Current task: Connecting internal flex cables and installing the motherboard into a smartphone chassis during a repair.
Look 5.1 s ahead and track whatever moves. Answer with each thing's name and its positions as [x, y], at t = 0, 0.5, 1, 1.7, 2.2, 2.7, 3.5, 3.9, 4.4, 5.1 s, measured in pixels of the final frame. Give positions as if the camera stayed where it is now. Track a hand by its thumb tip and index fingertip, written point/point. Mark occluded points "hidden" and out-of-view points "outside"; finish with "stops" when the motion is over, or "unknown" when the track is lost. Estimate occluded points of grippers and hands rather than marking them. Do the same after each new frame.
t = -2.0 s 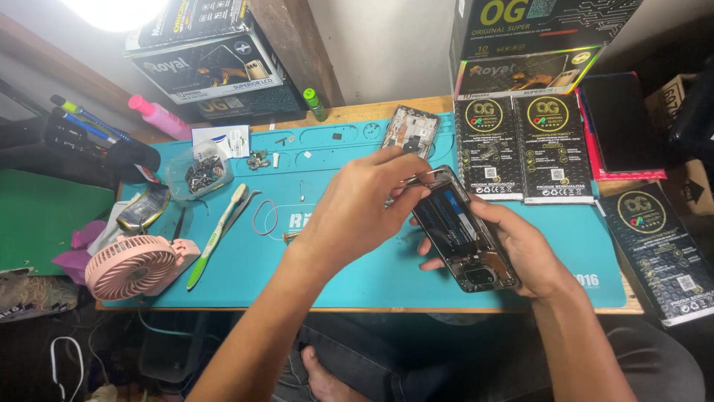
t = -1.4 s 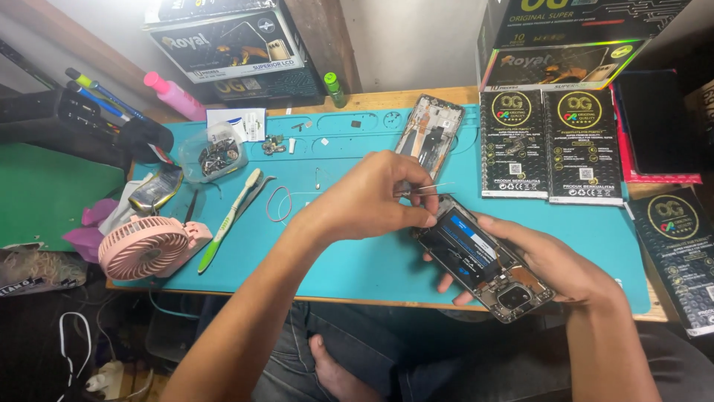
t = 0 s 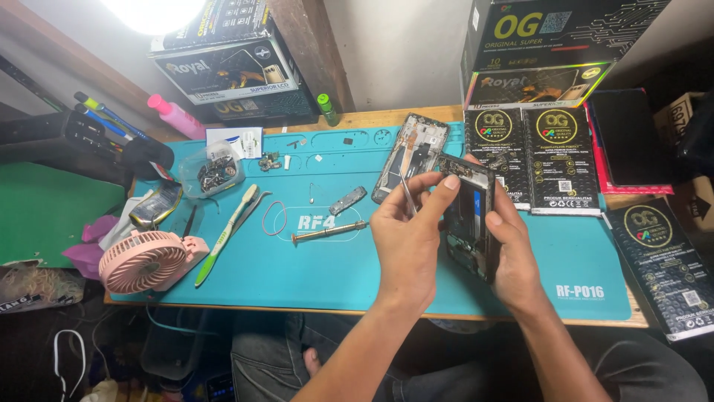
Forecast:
opened smartphone chassis with battery: [466, 220] [469, 218] [462, 231] [465, 257] [472, 273] [468, 267] [498, 189] [500, 187] [495, 189] [493, 193]
straight silver tweezers: [407, 194] [410, 187] [435, 220] [419, 203] [416, 217] [409, 211] [424, 241] [434, 235] [434, 238] [440, 237]
left hand: [458, 179]/[443, 177] [471, 182]/[445, 177] [437, 180]/[444, 179] [408, 205]/[424, 206] [410, 226]/[415, 234] [400, 211]/[427, 216] [456, 239]/[461, 234] [468, 242]/[466, 239] [460, 238]/[459, 248] [457, 241]/[457, 249]
right hand: [487, 213]/[470, 160] [481, 219]/[469, 160] [479, 214]/[450, 182] [472, 216]/[420, 236] [467, 231]/[416, 247] [466, 224]/[417, 245] [559, 171]/[476, 158] [543, 168]/[477, 164] [535, 171]/[468, 166] [532, 176]/[468, 166]

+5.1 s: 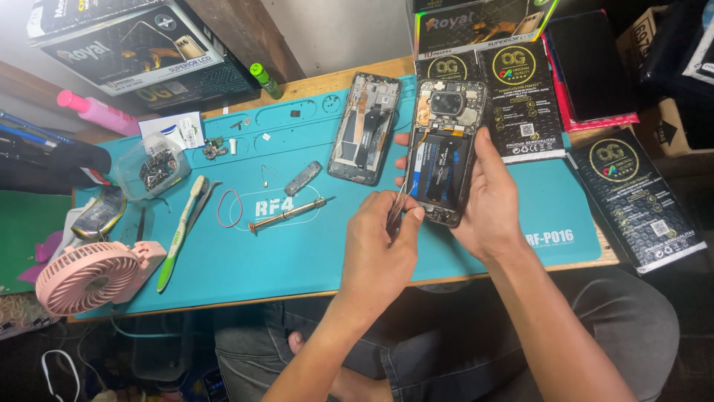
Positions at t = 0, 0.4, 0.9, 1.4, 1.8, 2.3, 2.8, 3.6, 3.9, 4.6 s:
opened smartphone chassis with battery: [445, 153] [445, 153] [442, 157] [435, 160] [434, 161] [429, 167] [450, 155] [578, 112] [602, 108] [513, 121]
straight silver tweezers: [397, 208] [395, 215] [411, 214] [420, 214] [417, 214] [415, 220] [337, 221] [388, 173] [438, 118] [405, 157]
small black phone component: [446, 218] [446, 218] [446, 218] [446, 218] [446, 218] [443, 226] [378, 213] [403, 170] hidden hidden
left hand: [415, 210]/[417, 218] [412, 209]/[415, 216] [431, 218]/[431, 215] [430, 218]/[422, 225] [435, 220]/[432, 221] [427, 220]/[426, 221] [372, 208]/[371, 224] [403, 180]/[402, 182] [440, 123]/[438, 115] [453, 169]/[442, 160]
right hand: [481, 129]/[416, 127] [484, 128]/[416, 127] [480, 131]/[414, 135] [470, 132]/[406, 136] [470, 131]/[407, 138] [465, 131]/[404, 139] [488, 124]/[425, 119] [645, 94]/[573, 58] [672, 93]/[593, 54] [572, 95]/[507, 68]

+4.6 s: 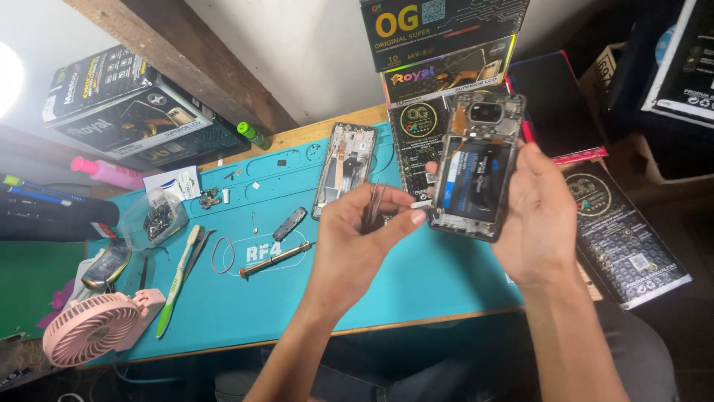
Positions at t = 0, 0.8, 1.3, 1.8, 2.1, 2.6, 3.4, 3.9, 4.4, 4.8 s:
opened smartphone chassis with battery: [476, 166] [424, 193] [419, 195] [416, 195] [411, 196] [404, 200] stops
straight silver tweezers: [373, 208] [316, 271] [288, 283] stops
left hand: [422, 214]/[413, 205] [317, 278]/[329, 253] [386, 273]/[383, 256] [392, 262]/[392, 251] [388, 267]/[391, 256] [390, 266]/[391, 257] [397, 268]/[398, 258] [404, 267]/[405, 260] stops
right hand: [523, 144]/[468, 117] [468, 171]/[423, 154] [459, 176]/[423, 156] [459, 179]/[423, 162] [453, 183]/[414, 158] [446, 189]/[415, 167] [443, 190]/[411, 172] stops

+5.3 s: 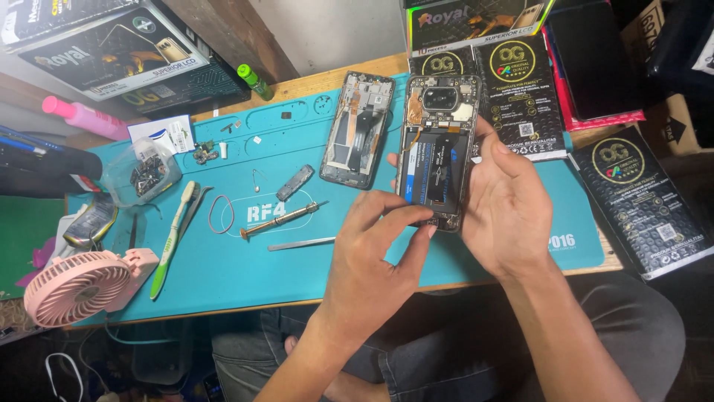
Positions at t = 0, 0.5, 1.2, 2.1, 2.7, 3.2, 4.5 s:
opened smartphone chassis with battery: [438, 153] [438, 150] [431, 155] [441, 150] [448, 145] [453, 146] [485, 121]
left hand: [426, 223]/[430, 212] [429, 220]/[428, 214] [426, 216]/[435, 223] [431, 214]/[442, 216] [436, 208]/[451, 210] [442, 217]/[446, 211] [416, 188]/[408, 163]
right hand: [491, 139]/[444, 111] [491, 138]/[449, 106] [489, 144]/[449, 124] [493, 140]/[445, 109] [502, 132]/[449, 103] [504, 133]/[455, 106] [546, 132]/[526, 112]

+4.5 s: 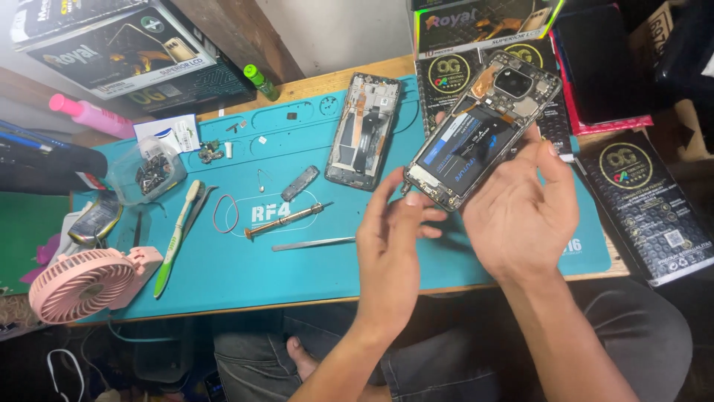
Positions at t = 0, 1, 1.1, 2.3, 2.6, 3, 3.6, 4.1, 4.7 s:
opened smartphone chassis with battery: [483, 131] [408, 264] [403, 261] [391, 261] [396, 262] [401, 264] [399, 266] [403, 271] [403, 270]
left hand: [414, 196]/[406, 169] [322, 200]/[344, 200] [323, 210]/[342, 202] [338, 221]/[345, 211] [342, 227]/[353, 207] [347, 227]/[357, 208] [347, 220]/[355, 213] [341, 222]/[353, 221] [337, 235]/[343, 221]
right hand: [544, 143]/[524, 123] [375, 202]/[367, 186] [373, 202]/[365, 185] [368, 209]/[357, 209] [371, 215]/[370, 209] [377, 215]/[368, 213] [369, 215]/[365, 216] [378, 217]/[373, 220] [382, 212]/[378, 212]

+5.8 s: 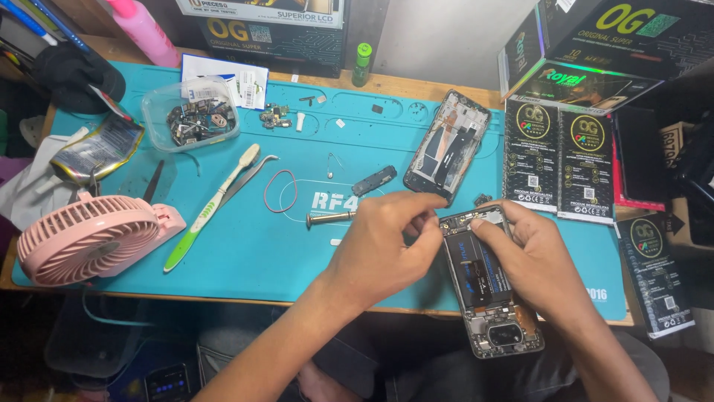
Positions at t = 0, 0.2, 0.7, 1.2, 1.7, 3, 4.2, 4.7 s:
left hand: [432, 219]/[445, 208] [436, 228]/[446, 220] [445, 229]/[452, 219] [447, 232]/[449, 223] [446, 228]/[454, 214] [445, 234]/[448, 222] [443, 231]/[448, 222] [450, 217]/[451, 215]

